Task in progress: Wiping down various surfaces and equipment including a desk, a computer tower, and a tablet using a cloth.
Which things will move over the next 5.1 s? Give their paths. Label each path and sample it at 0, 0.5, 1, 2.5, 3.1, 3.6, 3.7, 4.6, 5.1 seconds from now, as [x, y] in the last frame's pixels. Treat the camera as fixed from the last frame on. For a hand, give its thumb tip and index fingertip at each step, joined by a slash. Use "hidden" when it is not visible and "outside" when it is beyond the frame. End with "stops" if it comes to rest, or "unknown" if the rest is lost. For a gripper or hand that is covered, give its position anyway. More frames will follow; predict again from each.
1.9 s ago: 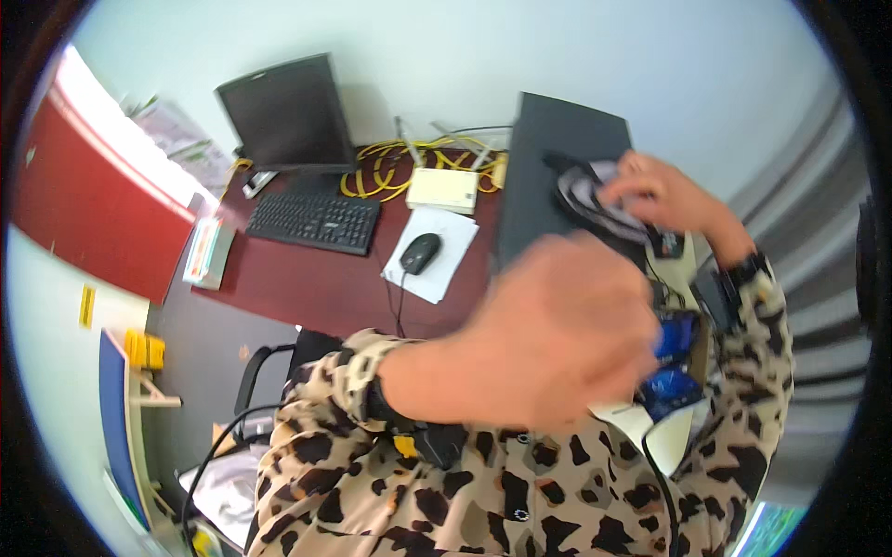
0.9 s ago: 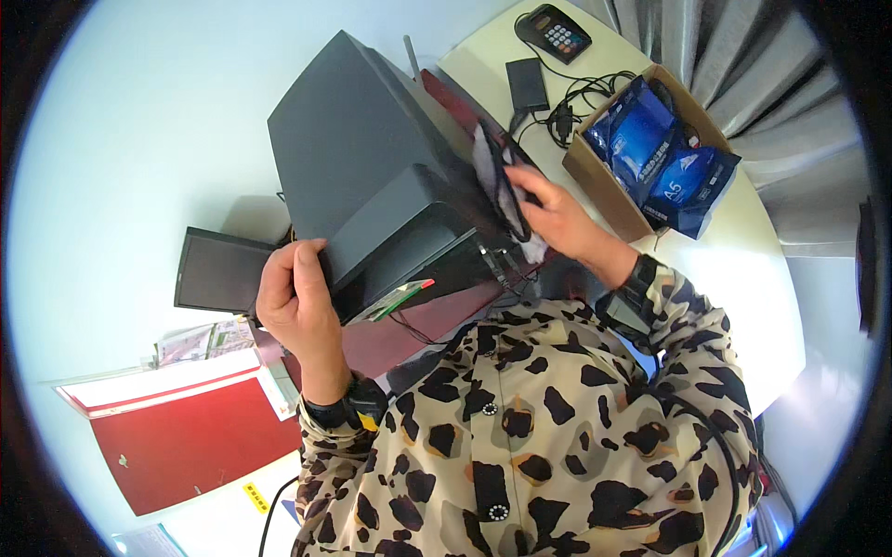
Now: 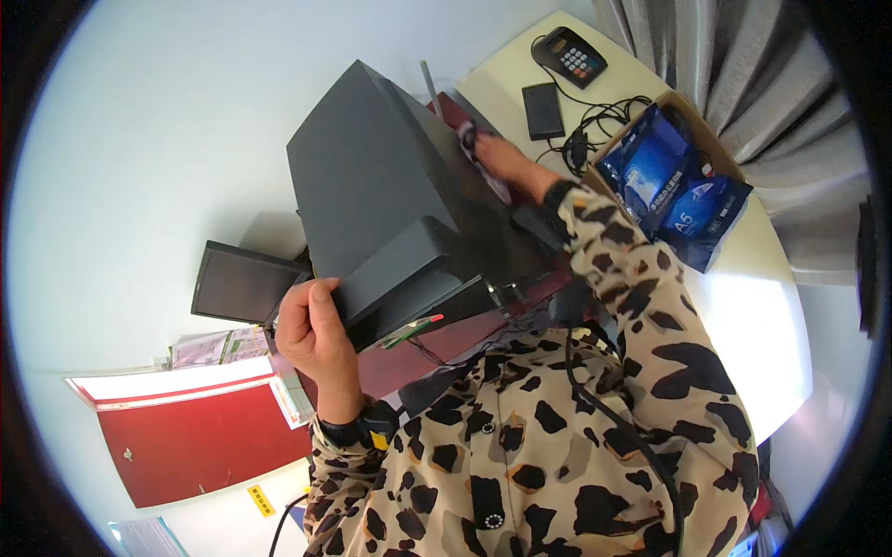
gray cloth with black trim: [481, 156] [448, 151] [545, 267] [466, 271] [417, 328] [404, 407] [364, 375] [450, 383] [390, 269]
left hand: [313, 285]/[326, 285] [307, 281]/[321, 278] [329, 269]/[334, 268] [301, 251]/[336, 226] [323, 266]/[331, 238] [420, 406]/[388, 353] [379, 386]/[337, 350] [442, 366]/[409, 355] [401, 280]/[370, 261]
right hand: [471, 153]/[475, 150] [471, 168]/[464, 153] [532, 223]/[527, 213] [463, 263]/[463, 229] [405, 310]/[400, 289] [386, 403]/[352, 373] [366, 375]/[334, 339] [540, 163]/[494, 101] [352, 234]/[359, 216]

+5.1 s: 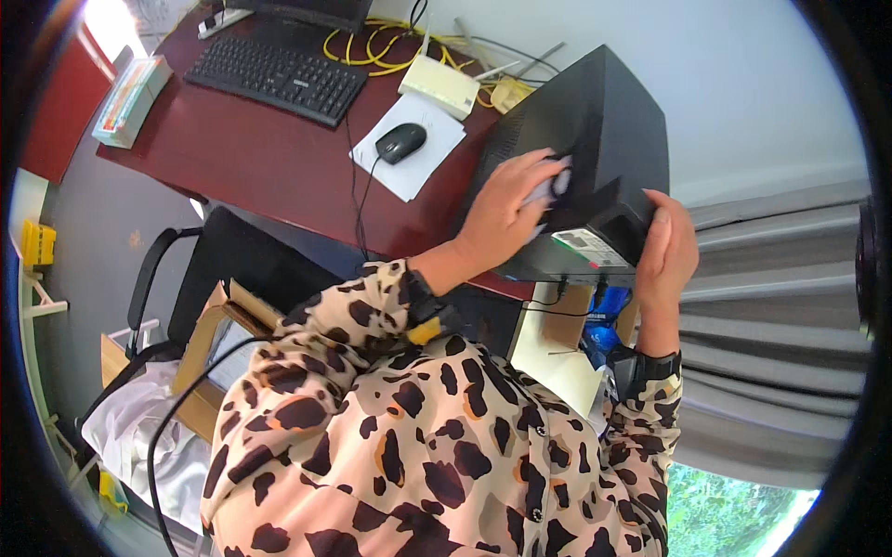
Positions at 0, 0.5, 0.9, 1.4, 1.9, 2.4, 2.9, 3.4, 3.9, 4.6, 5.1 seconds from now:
gray cloth with black trim: [552, 188] [458, 230] [540, 118] [589, 61] [604, 141] [526, 109] [483, 158] [438, 267] [419, 312] [499, 263] [523, 330]
left hand: [536, 199]/[551, 163] [466, 201]/[466, 192] [537, 122]/[538, 107] [587, 61]/[589, 55] [586, 147]/[612, 125] [547, 81]/[546, 83] [485, 142]/[483, 147] [447, 229]/[443, 231] [442, 280]/[441, 291] [422, 321]/[420, 316] [395, 316]/[392, 314]
right hand: [665, 208]/[650, 191] [670, 214]/[656, 198] [668, 217]/[655, 203] [664, 220]/[652, 208] [662, 228]/[651, 216] [662, 225]/[650, 216] [664, 225]/[653, 213] [665, 212]/[660, 196] [547, 343]/[545, 324] [494, 273]/[501, 260] [533, 339]/[532, 333]

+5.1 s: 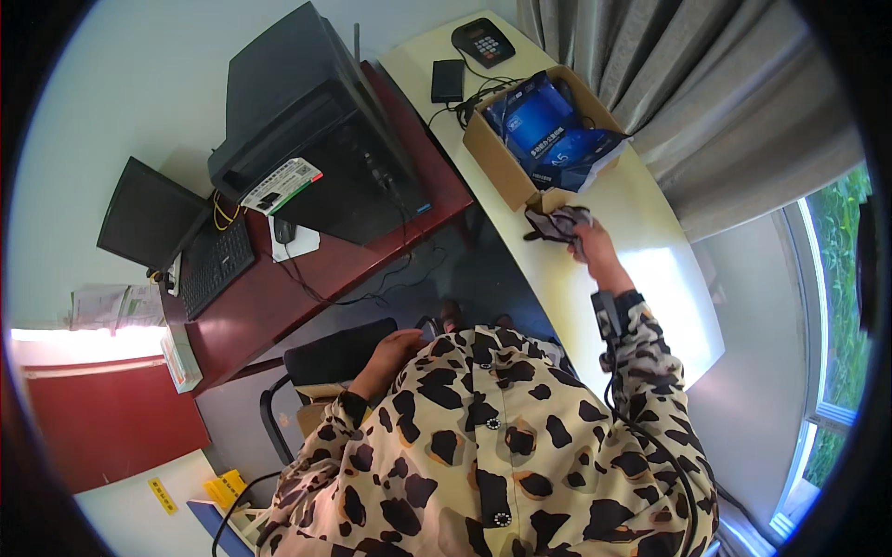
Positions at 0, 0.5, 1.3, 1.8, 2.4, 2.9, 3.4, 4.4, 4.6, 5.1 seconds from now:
gray cloth with black trim: [557, 224] [531, 186] [469, 282] [461, 347] [490, 410] [441, 489] [403, 540] [341, 514] [324, 517] [301, 497]
left hand: [413, 328]/[419, 326] [413, 366]/[421, 365] [391, 373]/[395, 368] [393, 455]/[393, 441] [420, 539]/[416, 524] outside/[434, 550] outside outside outside [286, 552]/[286, 547]
right hand: [575, 223]/[571, 218] [542, 165]/[541, 174] [474, 266]/[475, 269] [460, 336]/[462, 336] [487, 406]/[494, 410] [439, 491]/[443, 486] [389, 539]/[390, 535] [338, 514]/[343, 512] [316, 514]/[320, 511] [294, 494]/[300, 490]

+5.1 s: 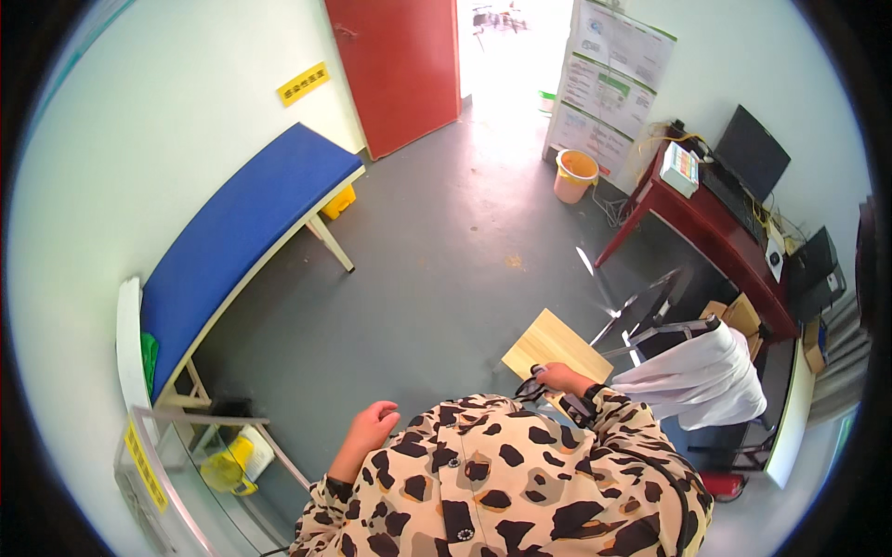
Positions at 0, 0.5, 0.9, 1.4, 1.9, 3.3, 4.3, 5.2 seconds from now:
gray cloth with black trim: [531, 384] [522, 324] [494, 236] [526, 223] [532, 169] [540, 78] [506, 77] [555, 103]
left hand: [399, 413]/[395, 403] [394, 306]/[399, 299] [422, 227]/[423, 229] [430, 137]/[431, 141] [457, 99]/[457, 103] [503, 42]/[505, 45] [519, 71]/[525, 80] [570, 97]/[569, 107]
right hand: [536, 375]/[539, 378] [519, 325]/[523, 328] [502, 229]/[503, 236] [528, 217]/[532, 224] [533, 165]/[534, 171] [545, 74]/[544, 83] [503, 75]/[507, 80] [539, 103]/[546, 113]

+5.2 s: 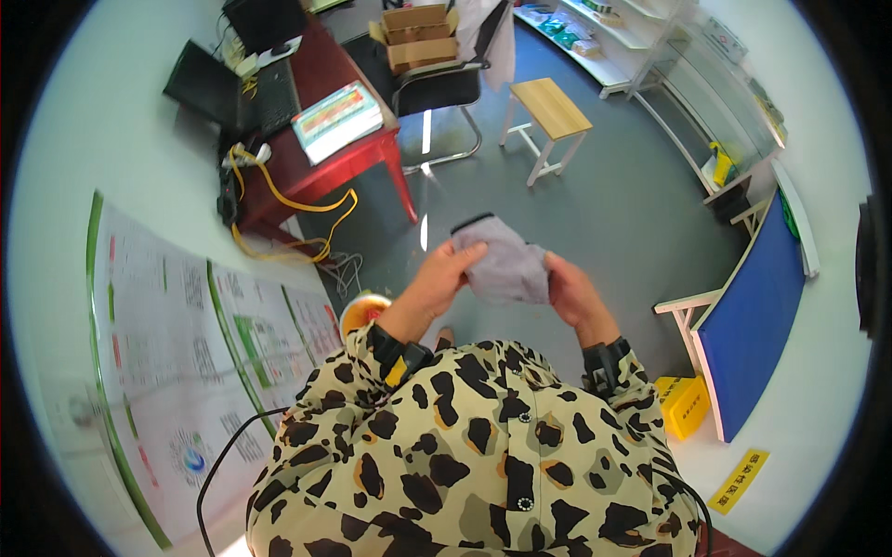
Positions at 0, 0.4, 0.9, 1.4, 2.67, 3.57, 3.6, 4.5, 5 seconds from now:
gray cloth with black trim: [502, 262] [546, 247] [582, 223] [469, 143] [329, 83] [321, 80] [322, 80] [300, 78] [336, 73]
left hand: [480, 241]/[486, 233] [531, 233]/[531, 232] [573, 216]/[557, 204] [468, 138]/[464, 138] [359, 125]/[330, 116] [308, 137]/[286, 146] [308, 137]/[287, 146] [312, 150]/[290, 158] [312, 157]/[291, 169]
right hand: [549, 252]/[527, 250] [564, 239]/[550, 236] [593, 216]/[578, 213] [484, 154]/[476, 126] [342, 82]/[334, 83] [338, 82]/[328, 83] [339, 84]/[329, 84] [314, 75]/[305, 77] [346, 64]/[337, 68]

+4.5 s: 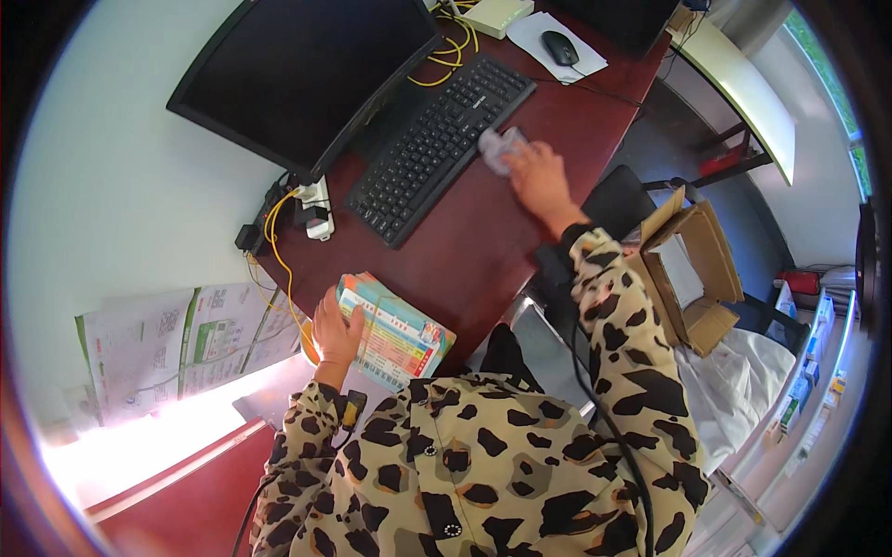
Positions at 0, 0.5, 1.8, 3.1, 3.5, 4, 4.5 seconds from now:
gray cloth with black trim: [502, 148] [534, 214] [540, 152] hidden [499, 200] [542, 167] [445, 278]
stack of colorful leaflets: [392, 333] [390, 332] [396, 338] [396, 338] [396, 338] [396, 338] [400, 317]
black keyboard: [440, 149] [440, 149] [441, 150] [431, 130] [440, 144] [440, 151] [433, 149]
left hand: [359, 304]/[336, 282] [351, 312]/[328, 291] [374, 213]/[377, 225] [327, 181]/[346, 185] [369, 200]/[383, 207] [385, 219]/[381, 220] [381, 346]/[373, 351]
right hand: [519, 169]/[510, 155] [558, 218]/[546, 206] [550, 179]/[542, 157] [471, 159]/[462, 148] [527, 220]/[511, 202] [559, 191]/[545, 172] [467, 291]/[451, 281]

